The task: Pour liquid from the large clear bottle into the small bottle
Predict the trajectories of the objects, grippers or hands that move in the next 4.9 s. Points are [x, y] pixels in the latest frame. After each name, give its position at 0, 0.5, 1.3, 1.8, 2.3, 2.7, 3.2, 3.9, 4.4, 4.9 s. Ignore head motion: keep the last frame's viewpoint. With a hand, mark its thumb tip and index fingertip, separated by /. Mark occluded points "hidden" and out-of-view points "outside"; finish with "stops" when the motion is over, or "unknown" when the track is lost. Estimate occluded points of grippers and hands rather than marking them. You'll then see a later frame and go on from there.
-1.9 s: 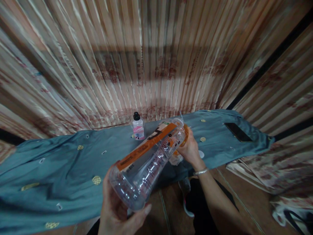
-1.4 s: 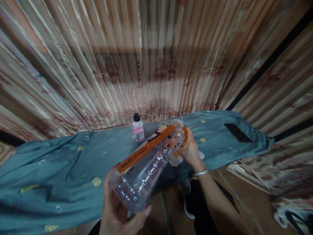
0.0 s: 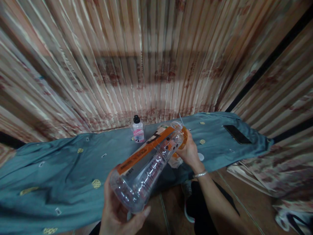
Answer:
left hand: [149, 199]/[116, 172] [151, 199]/[114, 167] [150, 198]/[118, 167] [151, 198]/[119, 167] [151, 197]/[119, 167] [150, 197]/[119, 166] [150, 196]/[117, 163] [151, 197]/[116, 163] [151, 198]/[118, 165] unknown

